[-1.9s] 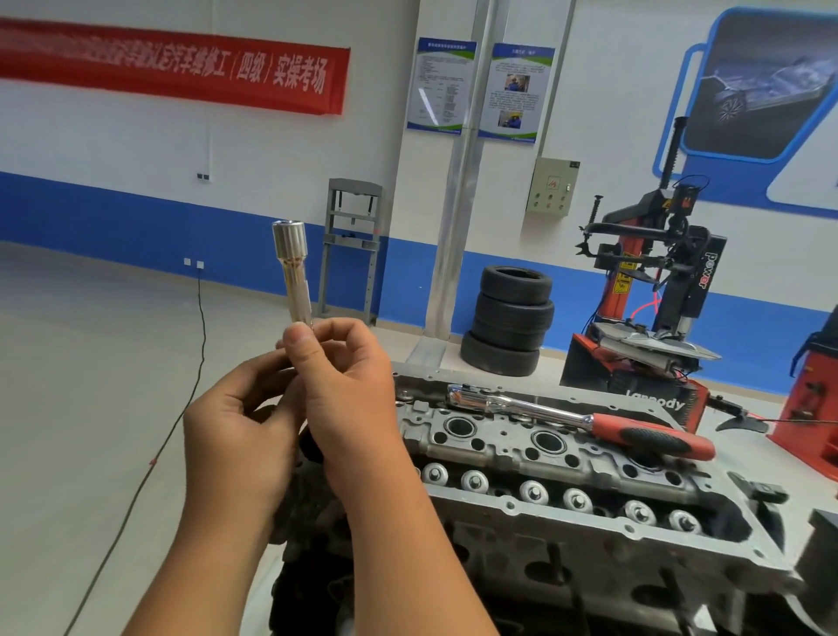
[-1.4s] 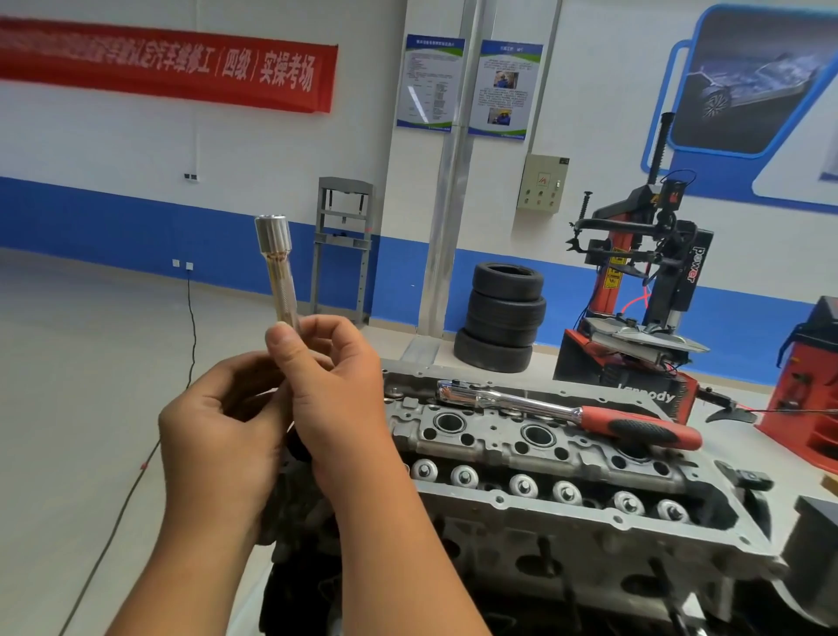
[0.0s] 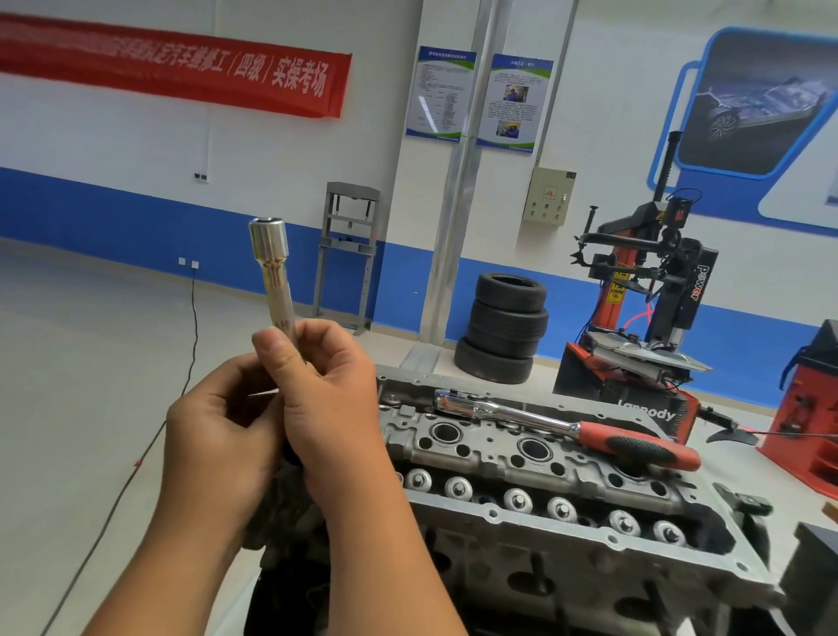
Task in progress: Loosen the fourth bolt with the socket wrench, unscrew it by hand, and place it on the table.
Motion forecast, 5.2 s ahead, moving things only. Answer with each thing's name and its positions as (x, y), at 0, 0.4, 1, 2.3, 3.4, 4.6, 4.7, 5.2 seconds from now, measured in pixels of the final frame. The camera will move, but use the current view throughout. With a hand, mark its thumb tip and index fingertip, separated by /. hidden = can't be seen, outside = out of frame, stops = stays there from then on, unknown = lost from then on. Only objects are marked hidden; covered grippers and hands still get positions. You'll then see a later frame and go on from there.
chrome socket extension bar with bit socket: (279, 294) (281, 292) (276, 291) (276, 292) (300, 294) (318, 288) (317, 289) (328, 288)
left hand: (291, 379)/(297, 358) (289, 376)/(283, 353) (279, 364)/(294, 347) (288, 373)/(284, 353) (293, 363)/(309, 337) (316, 375)/(315, 356) (314, 374)/(308, 359) (317, 379)/(315, 365)
right hand: (252, 343)/(263, 345) (261, 338)/(273, 339) (279, 329)/(262, 348) (268, 334)/(265, 349) (311, 313)/(267, 339) (314, 309)/(287, 332) (303, 313)/(289, 336) (308, 312)/(298, 338)

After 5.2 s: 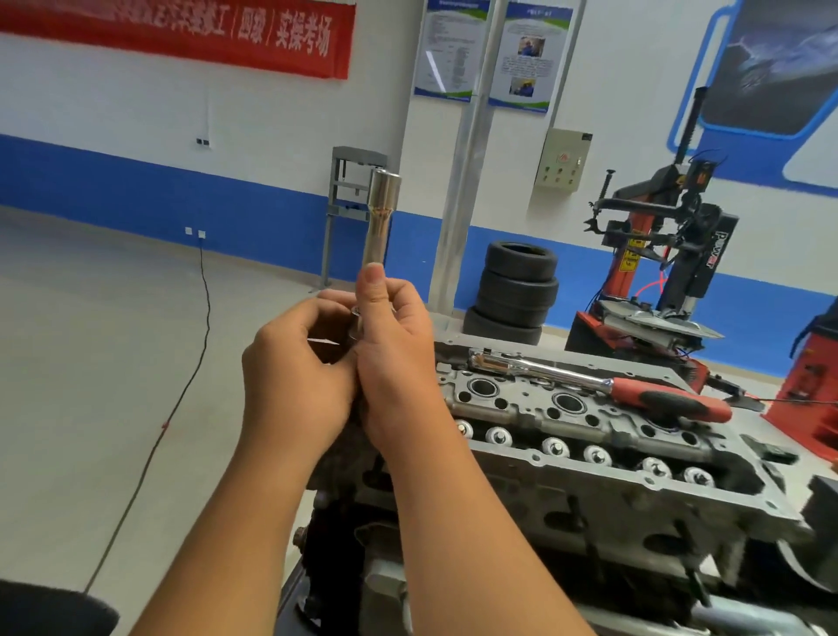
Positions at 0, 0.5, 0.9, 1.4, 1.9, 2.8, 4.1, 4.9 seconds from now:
chrome socket extension bar with bit socket: (376, 245) (372, 243) (369, 246) (368, 248) (360, 249) (370, 248) (366, 248) (359, 247)
left hand: (363, 334)/(367, 319) (361, 336)/(362, 311) (354, 324)/(365, 305) (351, 323)/(363, 293) (351, 320)/(364, 300) (356, 325)/(359, 300) (361, 313)/(384, 294) (349, 320)/(348, 300)
right hand: (361, 267)/(344, 295) (358, 266)/(338, 297) (353, 272)/(337, 302) (364, 272)/(337, 300) (364, 269)/(333, 297) (346, 280)/(349, 300) (341, 280)/(351, 298) (332, 283)/(345, 290)

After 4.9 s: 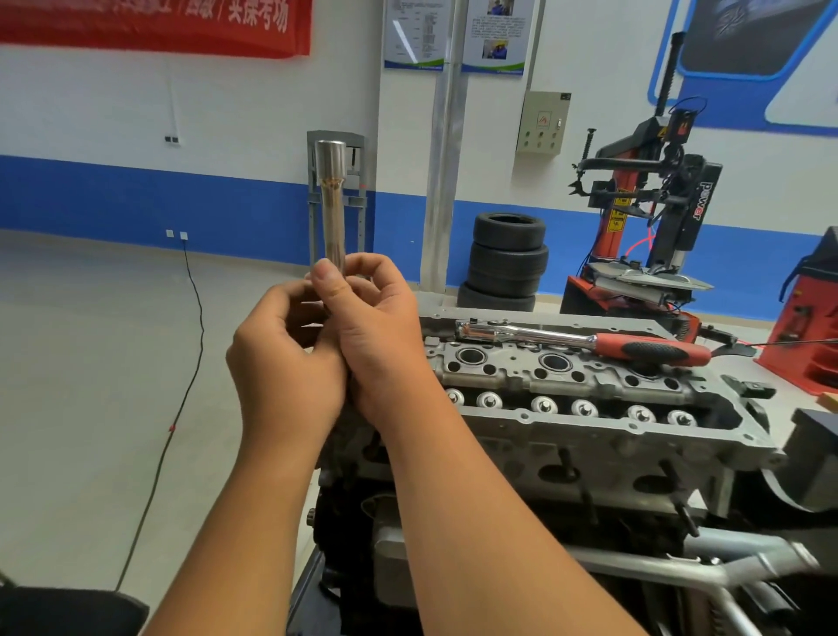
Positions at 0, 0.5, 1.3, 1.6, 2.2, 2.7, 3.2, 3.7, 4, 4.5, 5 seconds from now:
chrome socket extension bar with bit socket: (334, 229) (333, 229) (344, 228) (331, 228) (320, 234) (320, 234) (327, 233) (324, 234) (333, 235) (334, 234) (315, 233)
left hand: (333, 303)/(329, 284) (335, 306)/(331, 282) (337, 297)/(343, 277) (330, 310)/(329, 286) (328, 300)/(331, 284) (329, 302)/(335, 285) (336, 327)/(337, 282) (340, 332)/(356, 316) (338, 344)/(340, 326) (339, 334)/(348, 319) (335, 326)/(350, 327)
right hand: (311, 269)/(325, 274) (313, 266)/(323, 276) (326, 268)/(326, 276) (311, 271)/(321, 275) (328, 266)/(310, 288) (323, 263)/(313, 285) (335, 265)/(311, 287) (325, 262)/(305, 278) (301, 278)/(318, 281) (313, 276)/(319, 281) (324, 274)/(309, 287)

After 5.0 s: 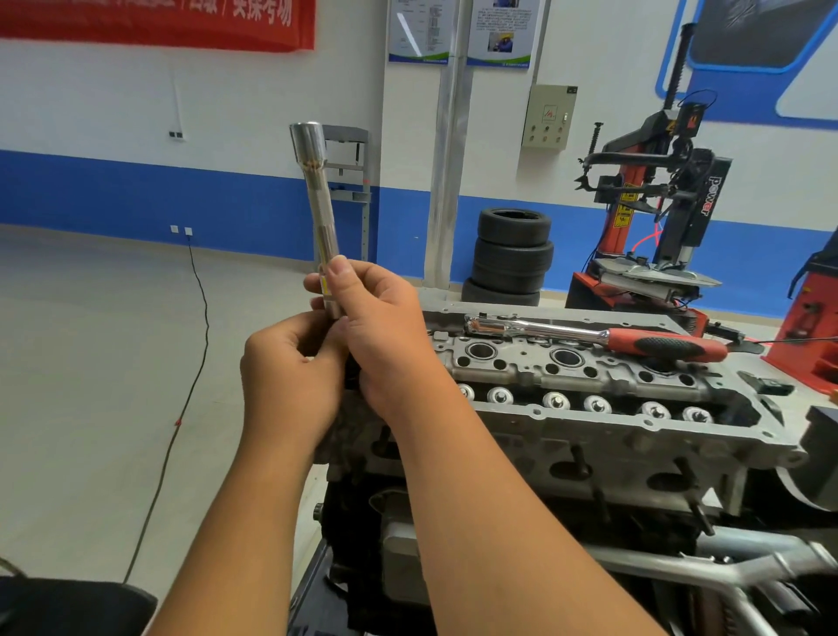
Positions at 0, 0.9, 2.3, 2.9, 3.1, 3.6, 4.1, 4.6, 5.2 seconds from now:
chrome socket extension bar with bit socket: (323, 224) (336, 223) (342, 220) (356, 221) (350, 222) (339, 223) (349, 222) (338, 222) (337, 222)
left hand: (343, 319)/(358, 320) (347, 324)/(361, 313) (344, 320)/(355, 309) (349, 329)/(352, 307) (346, 323)/(359, 304) (344, 320)/(363, 316) (343, 321)/(357, 299) (342, 320)/(359, 311) (348, 322)/(353, 309)
right hand: (332, 267)/(317, 279) (340, 256)/(320, 278) (325, 254)/(319, 272) (312, 263)/(324, 275) (326, 257)/(320, 274) (342, 259)/(325, 273) (333, 255)/(323, 262) (342, 261)/(322, 274) (328, 259)/(330, 267)

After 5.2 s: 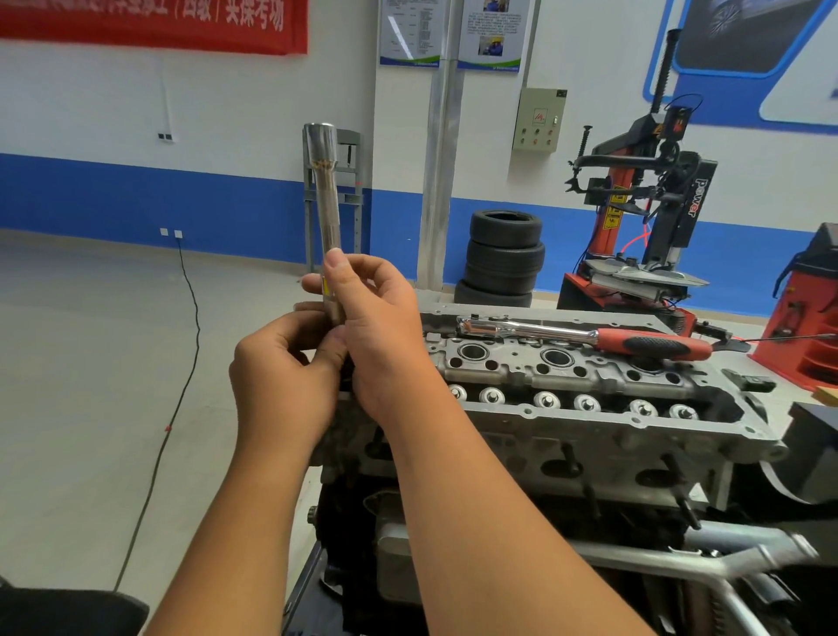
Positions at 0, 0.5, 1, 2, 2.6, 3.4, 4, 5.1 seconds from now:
left hand: (342, 325)/(346, 312) (341, 332)/(343, 319) (338, 334)/(341, 316) (340, 336)/(343, 324) (343, 327)/(358, 328) (341, 331)/(350, 323) (339, 324)/(358, 313) (343, 333)/(344, 324)
right hand: (321, 262)/(323, 271) (313, 261)/(322, 269) (302, 270)/(320, 268) (312, 264)/(325, 271) (315, 269)/(321, 273) (309, 271)/(325, 271) (315, 273)/(329, 271) (318, 263)/(332, 267)

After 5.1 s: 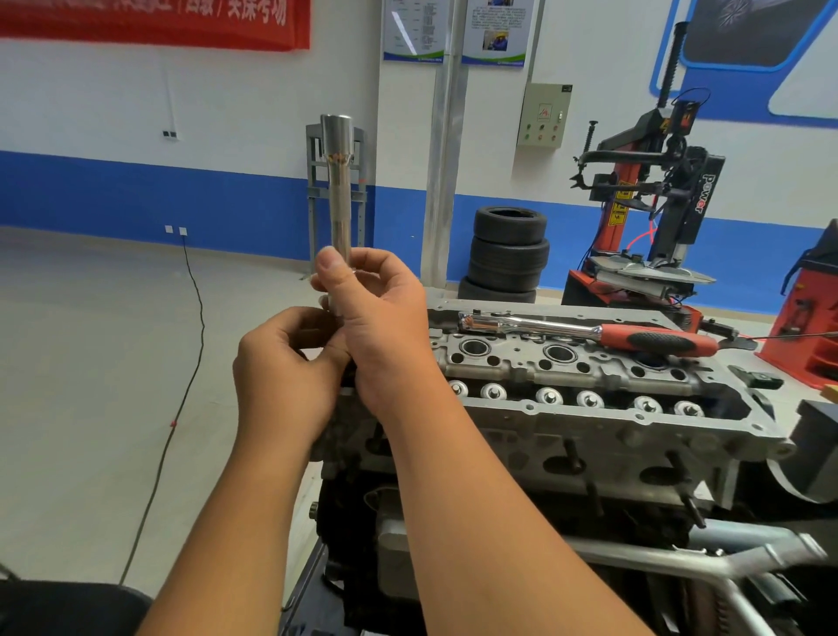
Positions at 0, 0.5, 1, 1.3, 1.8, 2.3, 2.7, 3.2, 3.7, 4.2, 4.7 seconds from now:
chrome socket extension bar with bit socket: (340, 219) (346, 220) (322, 219) (333, 219) (318, 221) (330, 219) stops
left hand: (344, 328)/(345, 319) (354, 328)/(349, 317) (344, 324)/(356, 312) (336, 325)/(344, 318) (333, 326)/(343, 326) (348, 329)/(340, 328) (346, 322)/(367, 314) (338, 326)/(360, 319) (333, 329)/(348, 310) stops
right hand: (318, 257)/(332, 261) (322, 255)/(332, 260) (303, 263)/(312, 267) (316, 257)/(314, 266) (322, 252)/(321, 263) (322, 248)/(332, 265) (330, 253)/(332, 262) (320, 257)/(315, 260) (317, 260)/(323, 265) stops

